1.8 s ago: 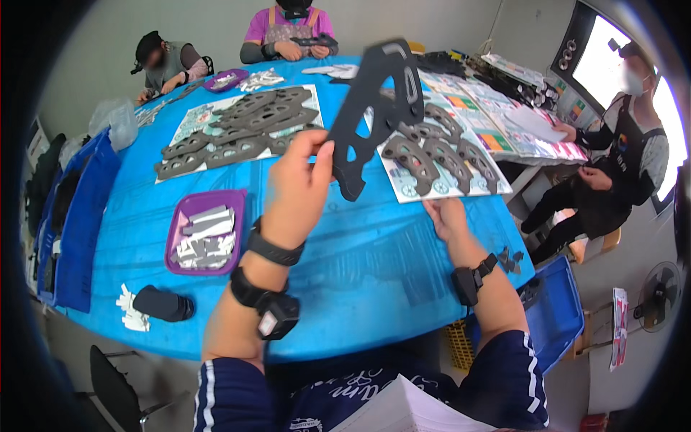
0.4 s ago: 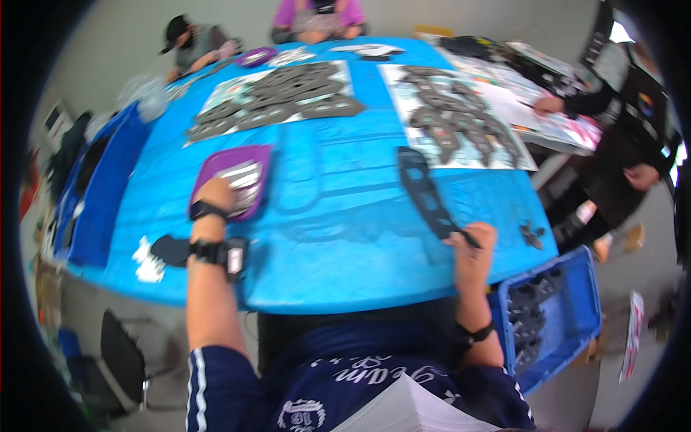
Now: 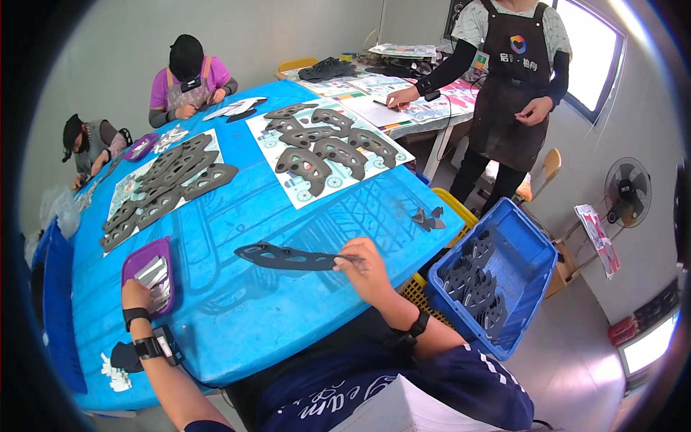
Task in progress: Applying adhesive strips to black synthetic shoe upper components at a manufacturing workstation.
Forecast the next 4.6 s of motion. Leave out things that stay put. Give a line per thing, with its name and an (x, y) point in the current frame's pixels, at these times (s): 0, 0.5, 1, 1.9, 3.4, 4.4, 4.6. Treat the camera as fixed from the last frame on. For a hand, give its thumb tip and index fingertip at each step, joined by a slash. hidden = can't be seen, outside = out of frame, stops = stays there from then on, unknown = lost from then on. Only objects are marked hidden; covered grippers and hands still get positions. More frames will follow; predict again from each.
black shoe upper panel: (292, 258) (295, 243) (295, 245) (224, 325) (245, 351) (325, 224) (329, 224)
short grey adhesive strip: hidden (219, 328) (254, 330) hidden (272, 341) hidden hidden
left hand: (141, 283)/(136, 285) (200, 313)/(201, 302) (239, 328)/(233, 321) (256, 353)/(264, 337) (256, 362)/(254, 345) (150, 278)/(149, 269) (152, 271)/(152, 268)
right hand: (337, 261)/(338, 254) (342, 253)/(345, 247) (342, 256)/(347, 246) (288, 306)/(286, 290) (295, 339)/(294, 330) (351, 245)/(353, 240) (348, 248)/(352, 241)

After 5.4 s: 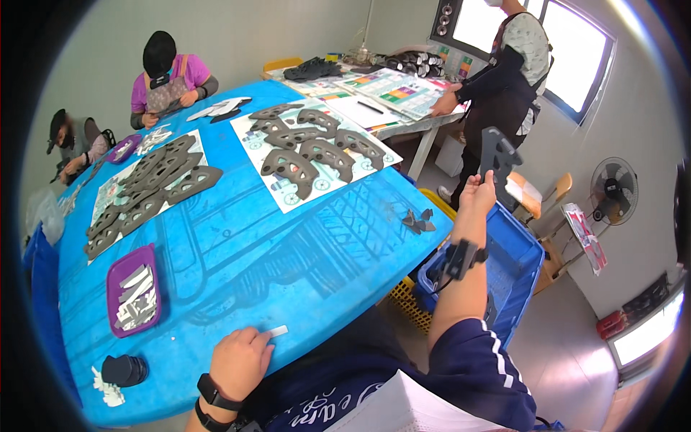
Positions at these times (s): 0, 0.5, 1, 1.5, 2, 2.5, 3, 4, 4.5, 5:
black shoe upper panel: (499, 162) (437, 164) (411, 170) (387, 215) (293, 237) (286, 238) (288, 237) (321, 225) (287, 251) (290, 248)
long grey adhesive strip: (272, 334) (257, 336) (257, 336) (257, 336) (268, 337) (272, 333) (265, 343) (265, 343) (274, 333) (258, 329)
left hand: (267, 351)/(266, 341) (322, 408)/(338, 364) (185, 351)/(126, 290) (163, 408)/(130, 377) (274, 338)/(267, 323) (276, 325)/(271, 315) (282, 413)/(245, 386) (162, 343)/(183, 335) (272, 330)/(273, 312) (229, 330)/(227, 329)
right hand: (488, 168)/(484, 170) (441, 197)/(443, 192) (415, 220)/(416, 212) (386, 241)/(385, 236) (324, 258)/(324, 255) (311, 258)/(311, 254) (313, 258)/(315, 256) (341, 248)/(339, 246) (303, 271)/(303, 267) (309, 266)/(307, 264)

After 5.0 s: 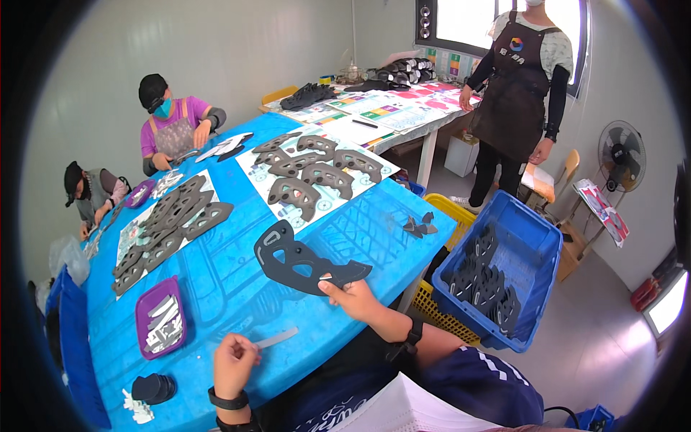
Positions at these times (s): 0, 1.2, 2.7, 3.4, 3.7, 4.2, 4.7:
black shoe upper panel: (302, 267) (304, 268) (284, 346) (280, 342) (281, 342) (281, 343) (279, 337)
long grey adhesive strip: (273, 340) (281, 348) hidden (286, 347) (286, 347) (286, 348) (274, 337)
left hand: (251, 344)/(249, 344) (270, 365)/(274, 354) (262, 383)/(253, 383) (260, 384)/(251, 388) (262, 384)/(254, 387) (264, 383)/(254, 388) (259, 378)/(251, 379)
right hand: (320, 281)/(320, 279) (321, 284)/(321, 282) (319, 329)/(318, 321) (323, 331)/(316, 322) (323, 330)/(318, 321) (326, 330)/(322, 322) (310, 340)/(305, 319)

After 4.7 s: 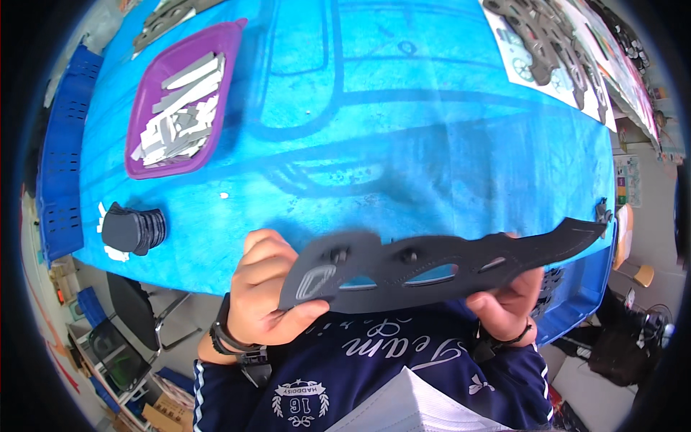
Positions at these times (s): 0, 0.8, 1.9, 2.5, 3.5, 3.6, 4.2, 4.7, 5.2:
black shoe upper panel: (426, 270) (427, 213) (364, 225) (364, 225) (364, 225) (364, 225) (359, 225) (349, 225) (320, 357)
long grey adhesive strip: (430, 281) (398, 233) hidden hidden hidden hidden hidden hidden hidden
black and white curved pad: (122, 230) (134, 232) (383, 285) (358, 265) (360, 264) (360, 264) (355, 260) (354, 255) (364, 343)
left hand: (332, 300)/(312, 287) (151, 250)/(130, 204) (330, 307)/(318, 290) (310, 299)/(304, 279) (310, 293)/(306, 281) (311, 292)/(305, 280) (309, 288)/(305, 276) (305, 275)/(325, 250) (287, 336)/(241, 355)
right hand: (463, 295)/(482, 258) (422, 261)/(428, 245) (425, 292)/(425, 275) (428, 276)/(423, 254) (428, 272)/(421, 252) (428, 271)/(420, 252) (412, 281)/(405, 252) (403, 269)/(383, 242) (404, 301)/(393, 272)

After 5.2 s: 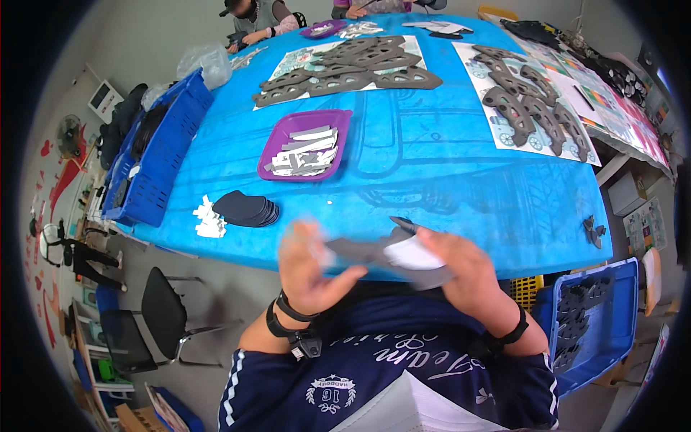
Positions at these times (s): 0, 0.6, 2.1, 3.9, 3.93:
black shoe upper panel: (387, 253) (465, 207) (551, 187) stops
black shoe upper panel: (510, 112) (510, 112) (497, 106) (470, 208) (470, 209)
black and white curved pad: (410, 254) (466, 213) hidden hidden hidden
left hand: (362, 263)/(348, 233) (427, 235)/(424, 206) (377, 189)/(371, 158) (287, 163)/(287, 161) (287, 166)/(287, 163)
right hand: (434, 265)/(427, 234) (497, 230)/(502, 207) (499, 123)/(503, 103) (500, 243)/(505, 226) (500, 243)/(506, 226)

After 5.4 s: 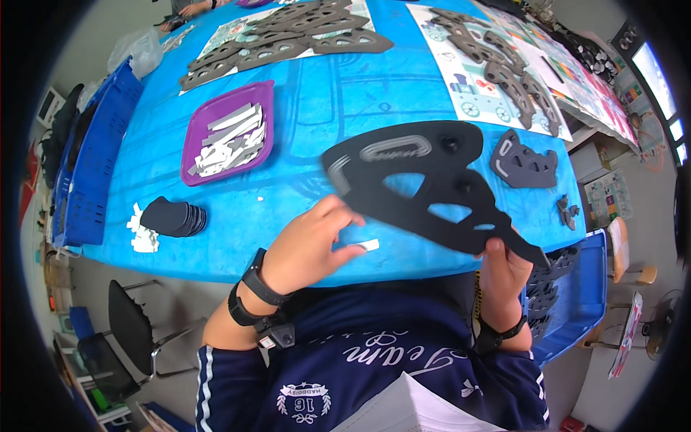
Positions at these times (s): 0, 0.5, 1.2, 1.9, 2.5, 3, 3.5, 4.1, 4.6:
black shoe upper panel: (426, 189) (314, 260) (335, 269) (335, 282) (440, 192) (433, 187) (470, 179) stops
short grey adhesive strip: (364, 246) (368, 250) (375, 257) hidden hidden hidden hidden hidden hidden
long grey adhesive strip: hidden hidden hidden hidden hidden hidden (392, 227) (362, 232) (362, 257)
left hand: (363, 260)/(360, 232) (343, 280)/(347, 258) (345, 280)/(347, 264) (366, 292)/(359, 271) (227, 137)/(226, 132) (208, 130)/(203, 126) (356, 246)/(367, 236) (339, 236)/(344, 220) (341, 266)/(348, 254)
right hand: (485, 239)/(489, 214) (390, 259)/(391, 246) (397, 269)/(405, 261) (386, 270)/(388, 253) (465, 216)/(472, 207) (461, 215)/(471, 209) (507, 208)/(513, 199) (511, 212)/(514, 201) (511, 217)/(513, 208)

